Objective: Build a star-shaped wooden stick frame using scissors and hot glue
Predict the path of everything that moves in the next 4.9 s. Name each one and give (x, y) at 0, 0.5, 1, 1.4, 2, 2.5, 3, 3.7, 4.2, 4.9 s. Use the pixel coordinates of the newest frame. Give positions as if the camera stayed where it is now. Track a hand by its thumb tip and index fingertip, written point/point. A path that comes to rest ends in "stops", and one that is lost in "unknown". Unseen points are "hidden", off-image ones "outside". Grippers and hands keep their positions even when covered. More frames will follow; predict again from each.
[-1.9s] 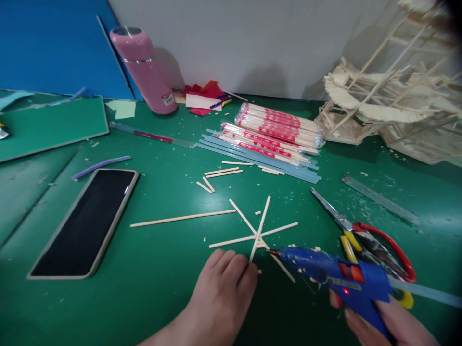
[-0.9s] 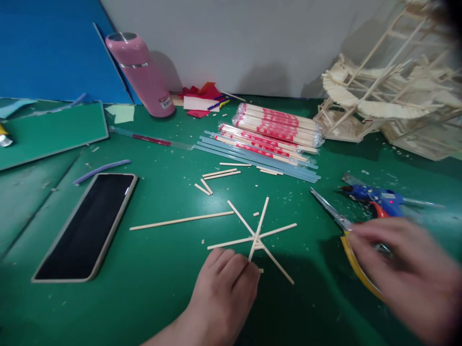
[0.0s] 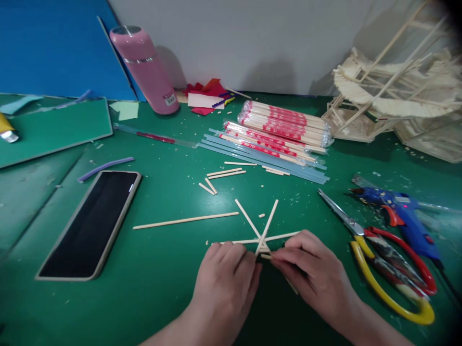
left hand: (255, 261)/(256, 270) (255, 256)/(256, 268) (256, 257)/(261, 262) (257, 257)/(264, 258) (257, 256)/(263, 262) (256, 259)/(263, 262) (257, 256)/(264, 259) (255, 257)/(258, 264) stops
right hand: (279, 262)/(272, 262) (273, 262)/(269, 264) (276, 259)/(270, 258) (277, 259)/(271, 258) (278, 258)/(271, 260) (278, 259)/(272, 260) (277, 259)/(271, 260) (279, 257)/(275, 258) (273, 249)/(271, 257) (273, 248)/(272, 258)

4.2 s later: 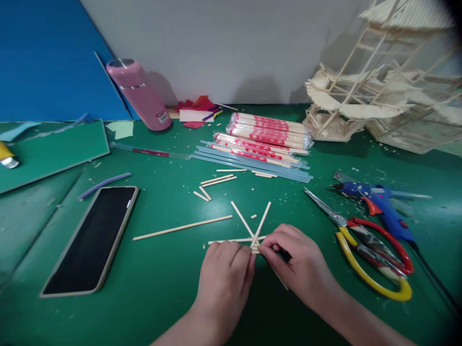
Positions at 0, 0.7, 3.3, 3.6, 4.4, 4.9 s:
left hand: (250, 255)/(254, 260) (250, 254)/(254, 259) (247, 262)/(253, 258) stops
right hand: (265, 246)/(264, 254) (265, 245)/(265, 255) (301, 250)/(298, 238) (273, 262)/(268, 258) (268, 256)/(264, 260) (268, 257)/(264, 261)

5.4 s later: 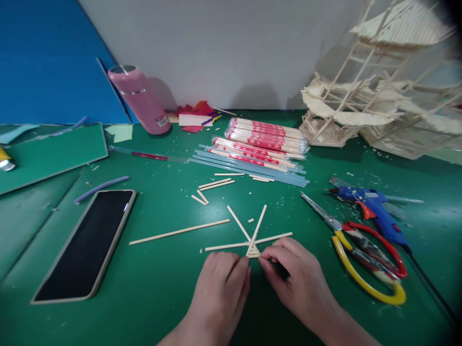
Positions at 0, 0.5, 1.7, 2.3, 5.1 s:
long wooden stick: (180, 232) (180, 232) (209, 269) (208, 273) (221, 278)
left hand: (244, 270)/(251, 267) (236, 264)/(243, 257) (240, 272)/(248, 271) (238, 267)/(246, 272) (271, 279)/(295, 281)
right hand: (265, 261)/(263, 265) (308, 247)/(310, 256) (284, 266)/(278, 260) (272, 266)/(268, 268) unknown

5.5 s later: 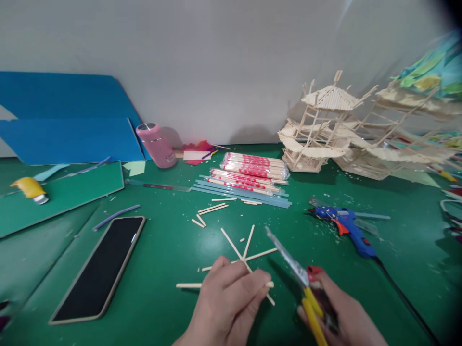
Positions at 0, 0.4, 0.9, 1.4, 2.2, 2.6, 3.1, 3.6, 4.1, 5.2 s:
long wooden stick: (224, 285) (197, 292) (202, 293) (205, 288) (206, 291) (206, 289) (206, 284) stops
left hand: (258, 285)/(271, 283) (236, 283)/(245, 285) (239, 285)/(247, 288) (233, 282)/(238, 288) (234, 281)/(237, 284) (234, 281)/(238, 282) (235, 277)/(238, 281) stops

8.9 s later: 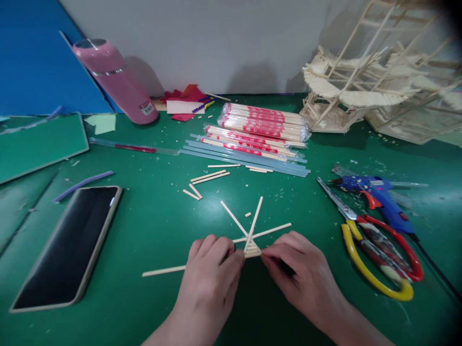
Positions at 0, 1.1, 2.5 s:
left hand: (238, 258)/(247, 265) (238, 259)/(244, 265) (226, 258)/(238, 257)
right hand: (268, 258)/(261, 260) (267, 259)/(261, 261) (322, 252)/(318, 237)

